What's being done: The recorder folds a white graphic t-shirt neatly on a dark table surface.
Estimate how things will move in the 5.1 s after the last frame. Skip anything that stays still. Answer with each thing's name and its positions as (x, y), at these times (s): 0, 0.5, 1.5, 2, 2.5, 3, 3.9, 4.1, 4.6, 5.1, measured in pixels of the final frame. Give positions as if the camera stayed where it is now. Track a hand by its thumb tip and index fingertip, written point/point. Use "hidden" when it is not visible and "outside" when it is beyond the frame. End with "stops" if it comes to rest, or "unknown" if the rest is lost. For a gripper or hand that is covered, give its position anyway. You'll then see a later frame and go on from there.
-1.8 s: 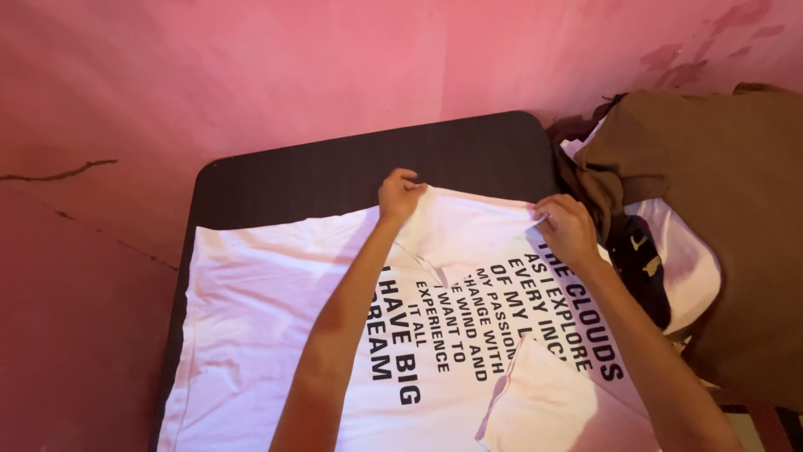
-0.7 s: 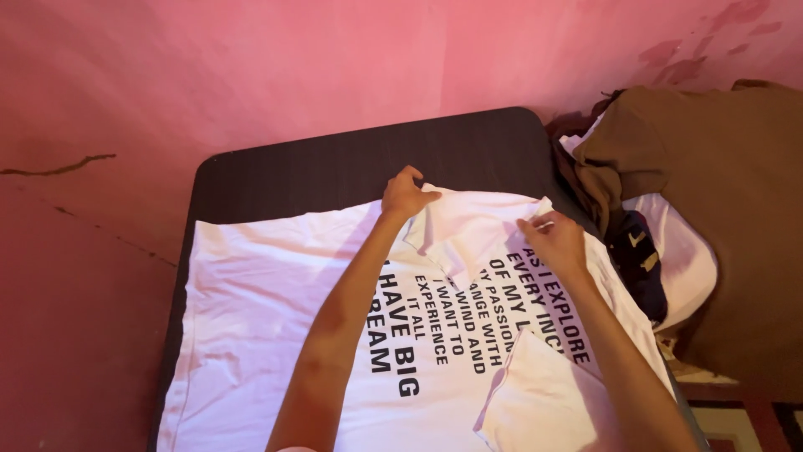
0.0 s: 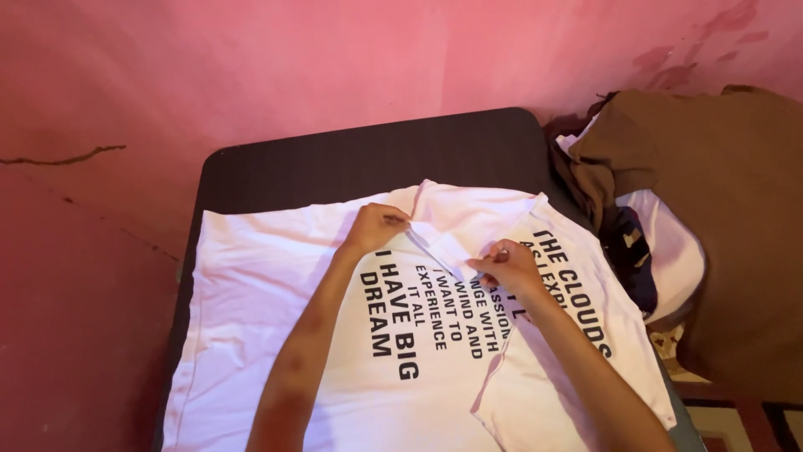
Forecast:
left hand: (404, 231)/(408, 222) (416, 193)/(407, 194) (426, 189)/(416, 175) (406, 220)/(409, 206) (401, 224)/(403, 222) (427, 198)/(415, 192) (413, 232)/(410, 228) (416, 236)/(413, 232) (405, 224)/(400, 228) (414, 187)/(420, 182)
right hand: (472, 265)/(490, 260) (532, 213)/(536, 226) (520, 191)/(528, 185) (451, 279)/(461, 260) (468, 282)/(474, 284) (479, 262)/(502, 284) (475, 282)/(483, 286) (479, 281)/(486, 286) (503, 273)/(520, 287) (534, 197)/(537, 204)

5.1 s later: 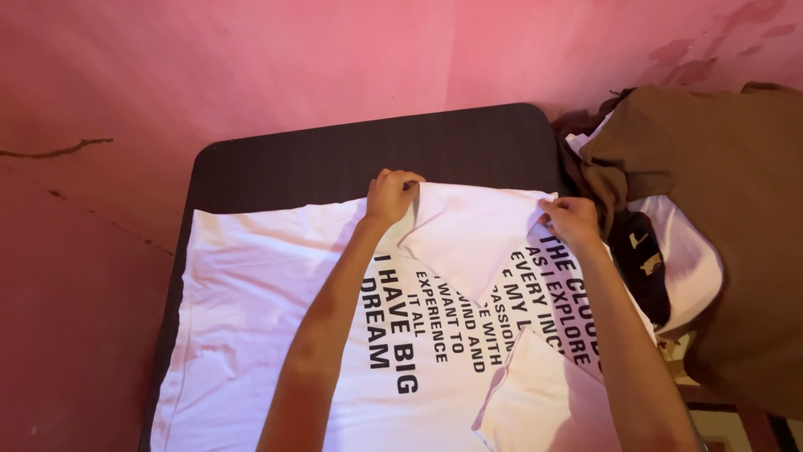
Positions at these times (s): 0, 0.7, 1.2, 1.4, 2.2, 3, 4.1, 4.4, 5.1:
white graphic t-shirt: (408, 336) (405, 333) (403, 331) (405, 335) (408, 338) (421, 329) (423, 326) (417, 324) (407, 353)
left hand: (416, 190)/(422, 185) (422, 199)/(417, 196) (411, 195)/(406, 200) (409, 229)/(402, 230) (445, 232)/(430, 201) (246, 243)/(220, 222) (203, 215)/(209, 215) (185, 219)/(188, 214) (174, 328)/(170, 306)
right hand: (542, 203)/(544, 210) (457, 288)/(458, 279) (462, 294)/(469, 291) (478, 297)/(489, 296) (485, 230)/(501, 203) (507, 213)/(518, 188) (530, 192)/(531, 185) (538, 189)/(541, 180) (559, 238)/(549, 235)

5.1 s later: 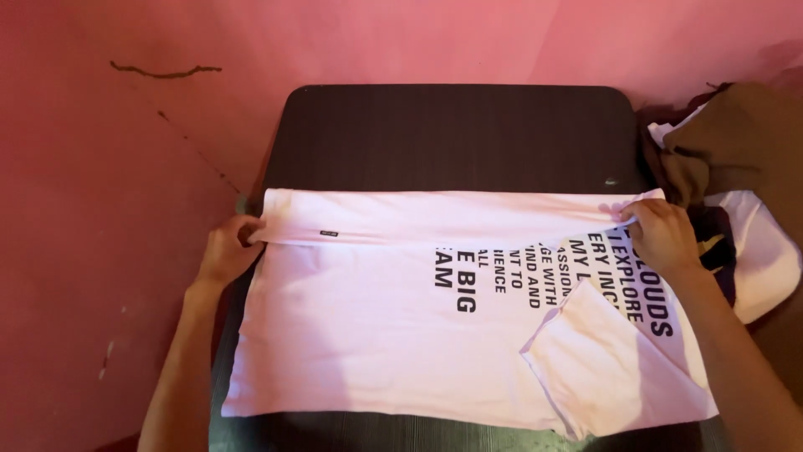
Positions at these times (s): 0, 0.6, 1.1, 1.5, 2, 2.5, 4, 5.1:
white graphic t-shirt: (467, 305) (468, 310) (473, 304) (470, 306) (473, 307) (473, 301) (473, 264) (462, 222)
left hand: (260, 244)/(259, 224) (244, 240)/(250, 240) (287, 194)/(284, 196) (271, 182)/(261, 195) (255, 188)/(257, 194) (368, 227)/(354, 198) (243, 359)/(259, 336) (247, 227)/(255, 224)
right hand: (637, 223)/(627, 218) (650, 226)/(640, 222) (644, 233)/(636, 225) (643, 236)/(635, 228) (645, 240)/(639, 232) (580, 231)/(597, 208) (656, 385)/(631, 353) (658, 234)/(649, 224)

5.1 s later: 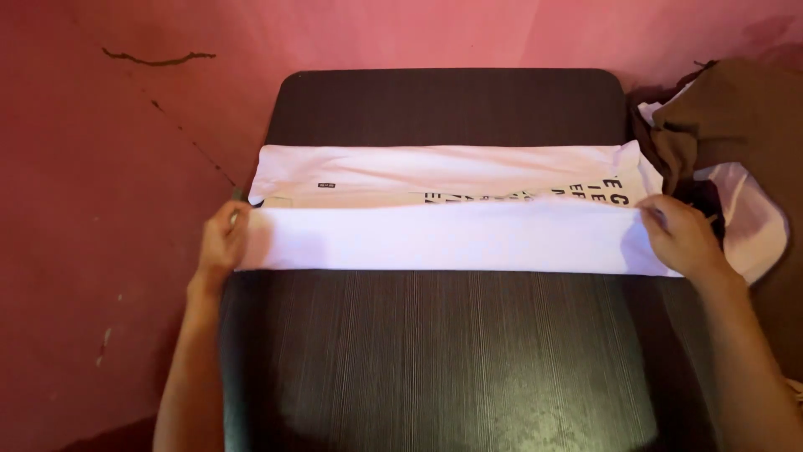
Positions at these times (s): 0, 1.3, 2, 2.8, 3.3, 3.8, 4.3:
white graphic t-shirt: (454, 211) (458, 209) (454, 210) (442, 215) (435, 231) (437, 244) (481, 258)
left hand: (243, 217)/(251, 214) (383, 230)/(372, 200) (393, 255)/(368, 222) (393, 268)/(357, 233) (463, 349)/(426, 297) (438, 334)/(407, 289) outside/(495, 381)
right hand: (647, 220)/(639, 211) (543, 224)/(563, 200) (542, 203)/(554, 176) (524, 186)/(558, 170) (511, 167)/(533, 145) (444, 203)/(464, 168) (488, 219)/(492, 177)

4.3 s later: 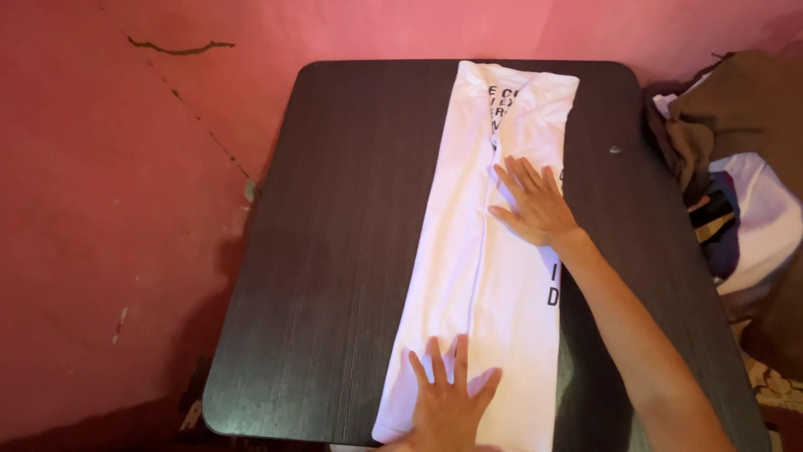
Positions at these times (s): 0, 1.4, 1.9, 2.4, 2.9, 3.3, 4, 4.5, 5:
white graphic t-shirt: (487, 249) (498, 246) (501, 262) (505, 250) (503, 216) (501, 195) (506, 199) (501, 203) (501, 254)
left hand: (497, 444)/(497, 370) (481, 404)/(491, 382) outside (465, 319)/(484, 311) (463, 210)/(476, 205) (463, 154)/(464, 142) (439, 271)/(425, 244) (426, 308)/(418, 297) (418, 387)/(418, 377)
right hand: (496, 210)/(501, 168) (488, 416)/(495, 372) outside (564, 345)/(549, 339) (545, 225)/(547, 228) (529, 160)/(523, 156) (552, 260)/(582, 238) (562, 300)/(560, 287) (555, 389)/(545, 355)

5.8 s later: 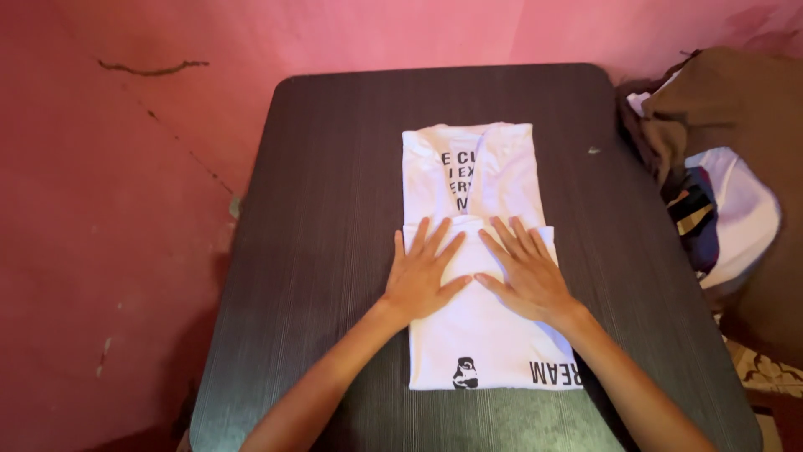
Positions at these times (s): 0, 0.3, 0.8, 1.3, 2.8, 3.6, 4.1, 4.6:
white graphic t-shirt: (479, 256) (480, 253) (481, 248) (478, 253) (481, 320) (481, 250) (477, 229) (476, 226)
left hand: (468, 279)/(460, 235) (463, 275)/(457, 232) (452, 265)/(441, 224) (438, 298)/(438, 296) outside (424, 205)/(416, 178) (423, 171)/(408, 153) (477, 253)/(462, 221)
right hand: (481, 278)/(483, 233) (512, 261)/(520, 221) (525, 257)/(533, 217) (507, 306)/(507, 299) outside (538, 206)/(543, 190) (516, 168)/(521, 158) (475, 253)/(477, 221)

